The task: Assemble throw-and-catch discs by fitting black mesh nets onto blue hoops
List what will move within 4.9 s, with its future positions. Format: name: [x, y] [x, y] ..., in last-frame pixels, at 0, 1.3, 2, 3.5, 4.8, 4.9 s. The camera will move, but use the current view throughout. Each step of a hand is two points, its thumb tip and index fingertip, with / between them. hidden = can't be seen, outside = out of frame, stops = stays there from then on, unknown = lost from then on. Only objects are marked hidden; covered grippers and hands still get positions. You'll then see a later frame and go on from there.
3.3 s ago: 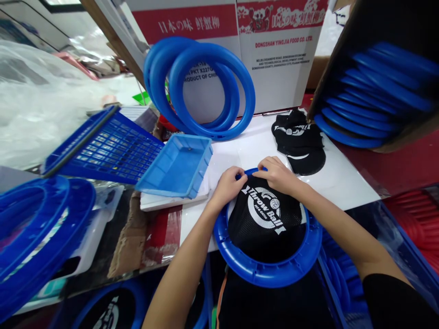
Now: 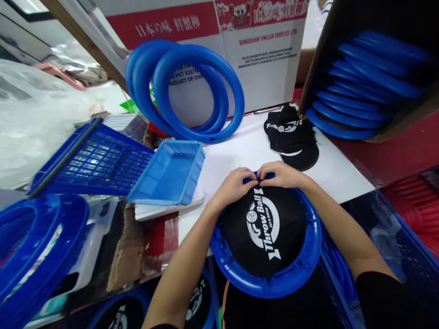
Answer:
blue plastic hoop: [265, 235] [266, 234] [264, 216] stops
black mesh net with Throw Ball logo: [264, 227] [264, 225] [262, 209] stops
left hand: [256, 181]/[258, 185] [254, 178]/[256, 181] [248, 190]/[245, 184] [237, 176]/[237, 179] [237, 176]/[240, 176] [240, 174]/[243, 176]
right hand: [260, 184]/[263, 184] [260, 176]/[261, 179] [270, 170]/[265, 170] [267, 168]/[270, 169] [268, 167]/[267, 169] [266, 164]/[264, 166]

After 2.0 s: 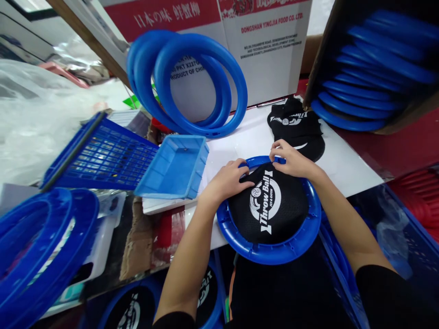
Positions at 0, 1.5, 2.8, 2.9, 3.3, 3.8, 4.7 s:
left hand: [253, 185]/[249, 179] [242, 170]/[242, 173] [241, 170]/[245, 170] [245, 169]/[247, 171] [250, 169]/[253, 170] [249, 166]/[250, 167] [248, 165]/[250, 166]
right hand: [275, 164]/[269, 164] [272, 162]/[274, 163] [273, 161]/[272, 163] [271, 158]/[268, 160] [266, 173]/[255, 170] [264, 175]/[263, 172] [264, 162]/[264, 163]

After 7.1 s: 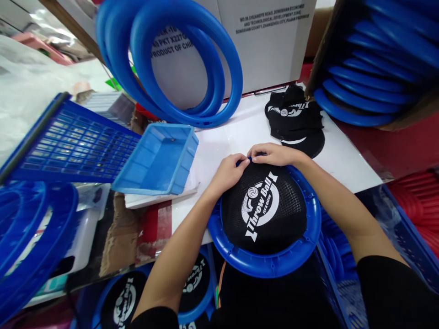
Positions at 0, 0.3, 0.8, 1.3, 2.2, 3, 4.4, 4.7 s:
blue plastic hoop: [264, 216] [264, 216] [264, 216] [262, 210] [268, 198] [265, 203] [257, 207] [256, 207]
black mesh net with Throw Ball logo: [263, 207] [263, 207] [262, 207] [260, 200] [265, 191] [262, 196] [254, 200] [254, 200]
left hand: [249, 160]/[251, 164] [248, 161]/[252, 164] [247, 164]/[251, 167] [245, 163]/[246, 160] [241, 162]/[246, 159] [242, 160]/[249, 157] [239, 176]/[241, 169] [232, 171]/[233, 172]
right hand: [253, 160]/[253, 163] [254, 161]/[254, 164] [256, 163]/[255, 164] [256, 151]/[256, 152] [264, 157]/[266, 159] [260, 160]/[264, 162] [268, 165]/[268, 164] [263, 157]/[264, 159]

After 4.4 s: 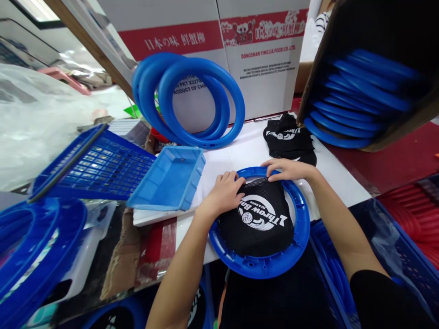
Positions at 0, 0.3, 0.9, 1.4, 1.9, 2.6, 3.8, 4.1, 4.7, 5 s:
blue plastic hoop: [259, 222] [259, 222] [258, 222] [256, 220] [255, 220] [256, 219] [259, 233] [260, 233] [259, 236] [258, 237]
black mesh net with Throw Ball logo: [257, 216] [256, 215] [255, 213] [253, 213] [251, 213] [252, 213] [256, 224] stops
left hand: [242, 193]/[243, 185] [236, 188]/[236, 188] [232, 181]/[234, 180] [231, 179]/[233, 175] [230, 178]/[233, 178] [245, 185]/[244, 181] [237, 183]/[239, 184] [236, 184]/[238, 187] [245, 181]/[246, 185] [242, 185]/[243, 188]
right hand: [268, 181]/[268, 180] [263, 175]/[265, 176] [262, 172]/[266, 175] [264, 172]/[266, 174] [264, 172]/[265, 175] [265, 171]/[258, 173] [252, 179]/[253, 181] [252, 178]/[252, 182] [247, 183]/[246, 185] [245, 185]/[242, 186]

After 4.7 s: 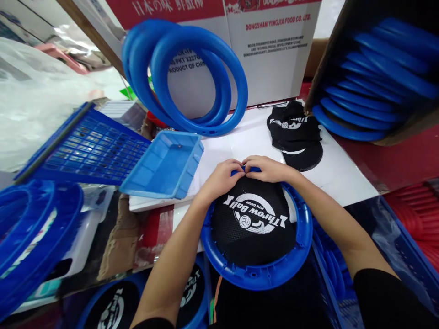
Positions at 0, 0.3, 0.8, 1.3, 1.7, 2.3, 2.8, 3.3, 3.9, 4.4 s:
blue plastic hoop: [256, 228] [255, 229] [256, 229] [256, 229] [258, 222] [268, 218] [256, 200] [257, 205] stops
black mesh net with Throw Ball logo: [252, 218] [252, 219] [252, 219] [252, 219] [255, 213] [265, 212] [256, 196] [257, 200] stops
left hand: [244, 172]/[246, 176] [241, 176]/[242, 179] [241, 171]/[241, 176] [241, 171]/[241, 176] [243, 172]/[240, 171] [252, 176]/[257, 176] [249, 183]/[251, 168] [247, 185]/[238, 178] [235, 175]/[231, 175] [230, 170]/[230, 170]
right hand: [247, 174]/[246, 176] [244, 176]/[241, 177] [245, 173]/[244, 175] [248, 173]/[247, 175] [252, 166]/[252, 169] [266, 169]/[270, 172] [266, 175]/[270, 171] [261, 170]/[263, 169] [262, 161]/[263, 162] [263, 158]/[265, 158]

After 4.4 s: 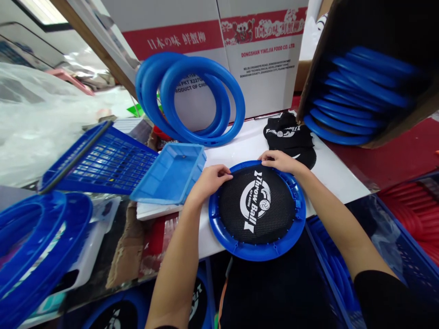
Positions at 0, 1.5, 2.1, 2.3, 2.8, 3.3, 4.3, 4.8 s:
blue plastic hoop: [257, 210] [259, 211] [259, 211] [260, 211] [261, 212] [264, 218] stops
black mesh net with Throw Ball logo: [257, 204] [257, 205] [259, 205] [259, 206] [259, 206] [262, 211] stops
left hand: [232, 176]/[231, 177] [227, 178]/[232, 179] [230, 173]/[235, 175] [245, 179]/[246, 176] [246, 184]/[245, 175] [242, 175]/[242, 177] [242, 174]/[241, 177] [236, 179]/[240, 178]
right hand: [262, 164]/[264, 165] [261, 165]/[262, 166] [264, 165]/[264, 166] [264, 166]/[264, 167] [258, 176]/[253, 174] [258, 174]/[259, 173] [258, 167]/[254, 169] [257, 169]/[255, 172]

